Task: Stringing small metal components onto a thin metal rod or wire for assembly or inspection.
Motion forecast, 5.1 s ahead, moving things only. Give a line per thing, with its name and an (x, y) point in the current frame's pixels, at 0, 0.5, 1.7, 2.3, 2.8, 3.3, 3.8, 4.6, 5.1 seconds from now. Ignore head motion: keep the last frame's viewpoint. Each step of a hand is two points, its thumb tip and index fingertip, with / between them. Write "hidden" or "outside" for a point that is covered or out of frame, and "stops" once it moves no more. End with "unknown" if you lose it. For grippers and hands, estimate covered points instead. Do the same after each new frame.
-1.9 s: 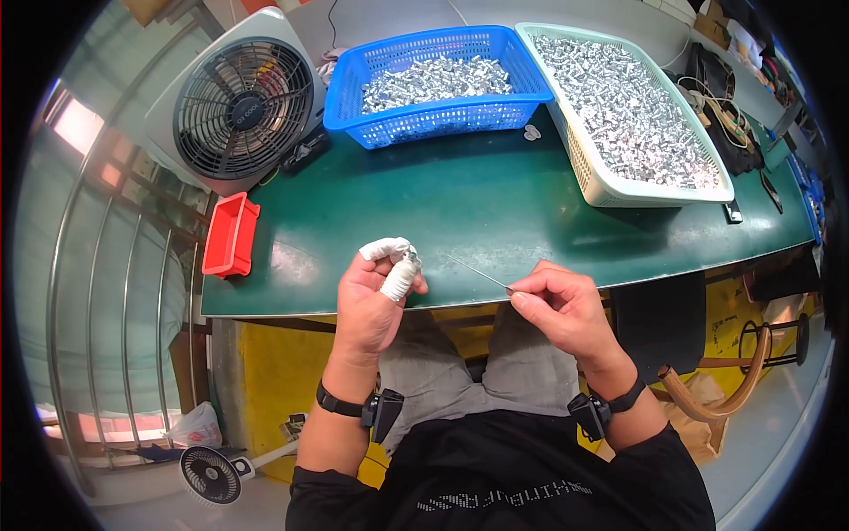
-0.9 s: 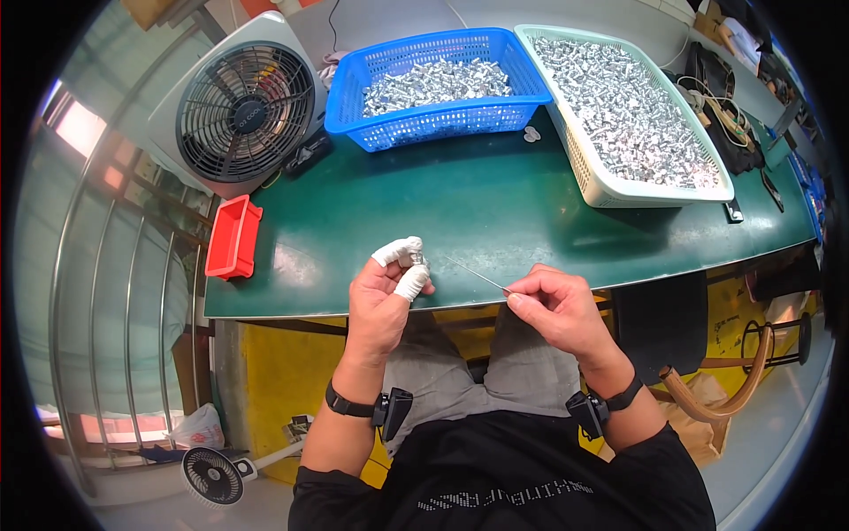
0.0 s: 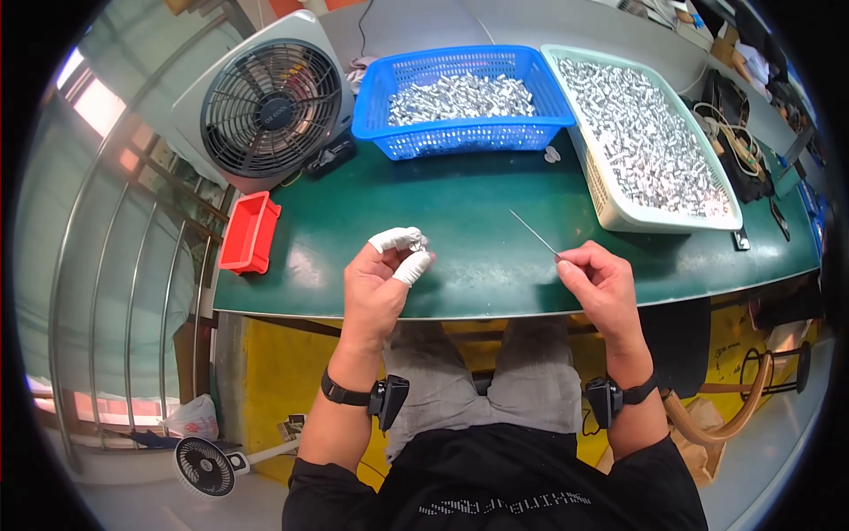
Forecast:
thin metal rod: (535, 234) (533, 240) hidden (516, 247) (542, 225) (551, 225) (565, 208) (553, 248) (544, 273)
small silver metal component: (421, 246) (414, 246) (403, 243) (435, 231) hidden hidden hidden hidden hidden
left hand: (421, 260)/(415, 239) (410, 258)/(402, 240) (390, 253)/(390, 235) (427, 225)/(430, 212) (575, 105)/(566, 99) (508, 411)/(541, 354) (537, 419)/(575, 385) (385, 355)/(385, 329) (396, 97)/(390, 78)

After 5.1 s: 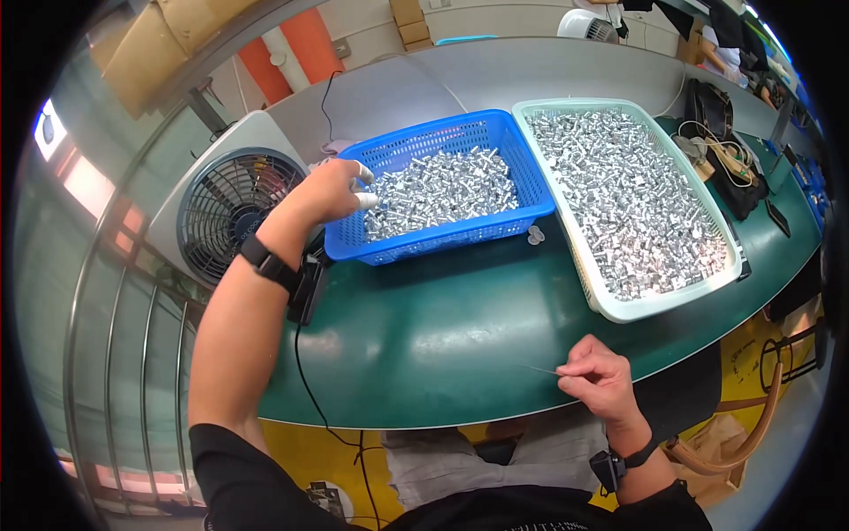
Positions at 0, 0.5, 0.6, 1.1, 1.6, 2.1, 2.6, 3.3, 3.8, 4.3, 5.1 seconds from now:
thin metal rod: (537, 369) (519, 373) (520, 371) (507, 375) (536, 365) (525, 358) (515, 362) (494, 384) (498, 382) stops
small bunch of silver metal components: hidden hidden hidden (605, 216) (571, 241) (464, 383) (454, 366) (458, 372) (463, 372) (461, 374) (484, 382)
left hand: (372, 197)/(364, 174) (457, 207)/(465, 175) (527, 210)/(532, 178) (593, 223)/(591, 207) (565, 261)/(575, 244) (458, 391)/(466, 373) (441, 373)/(446, 352) (444, 378)/(450, 360) (451, 379)/(462, 366) (448, 376)/(459, 364) (471, 370)/(479, 373)
right hand: (562, 386)/(562, 377) (554, 386)/(553, 374) (553, 387)/(551, 376) (543, 390)/(539, 381) (553, 383)/(549, 373) (548, 368)/(545, 359) (538, 384)/(538, 376) (528, 403)/(527, 397) (535, 401)/(532, 395) (535, 396)/(533, 394) (522, 408)/(525, 401)

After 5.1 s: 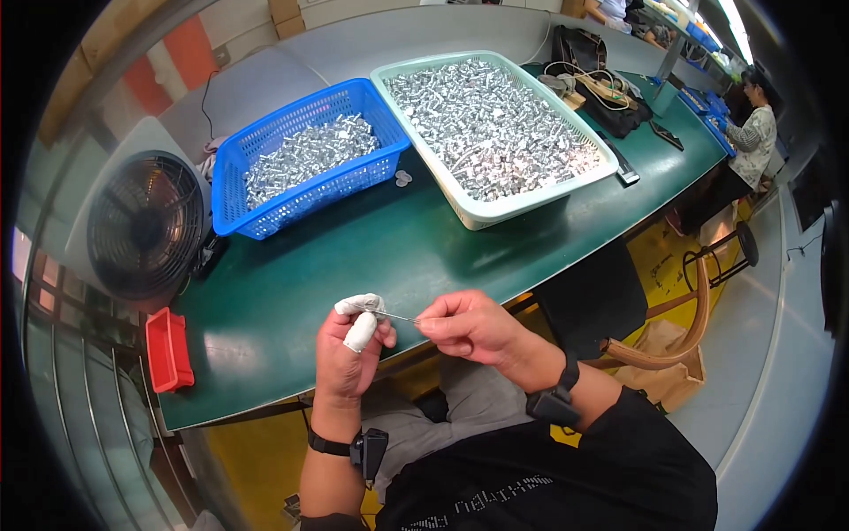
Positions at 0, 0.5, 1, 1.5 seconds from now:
small bunch of silver metal components: (377, 315) (376, 301) (363, 303) (358, 302)
left hand: (361, 305)/(370, 307) (365, 306)/(369, 293) (347, 308)/(356, 294) (337, 306)/(354, 295)
right hand: (424, 333)/(424, 325) (444, 322)/(438, 323) (439, 330)/(435, 327) (433, 332)/(429, 329)

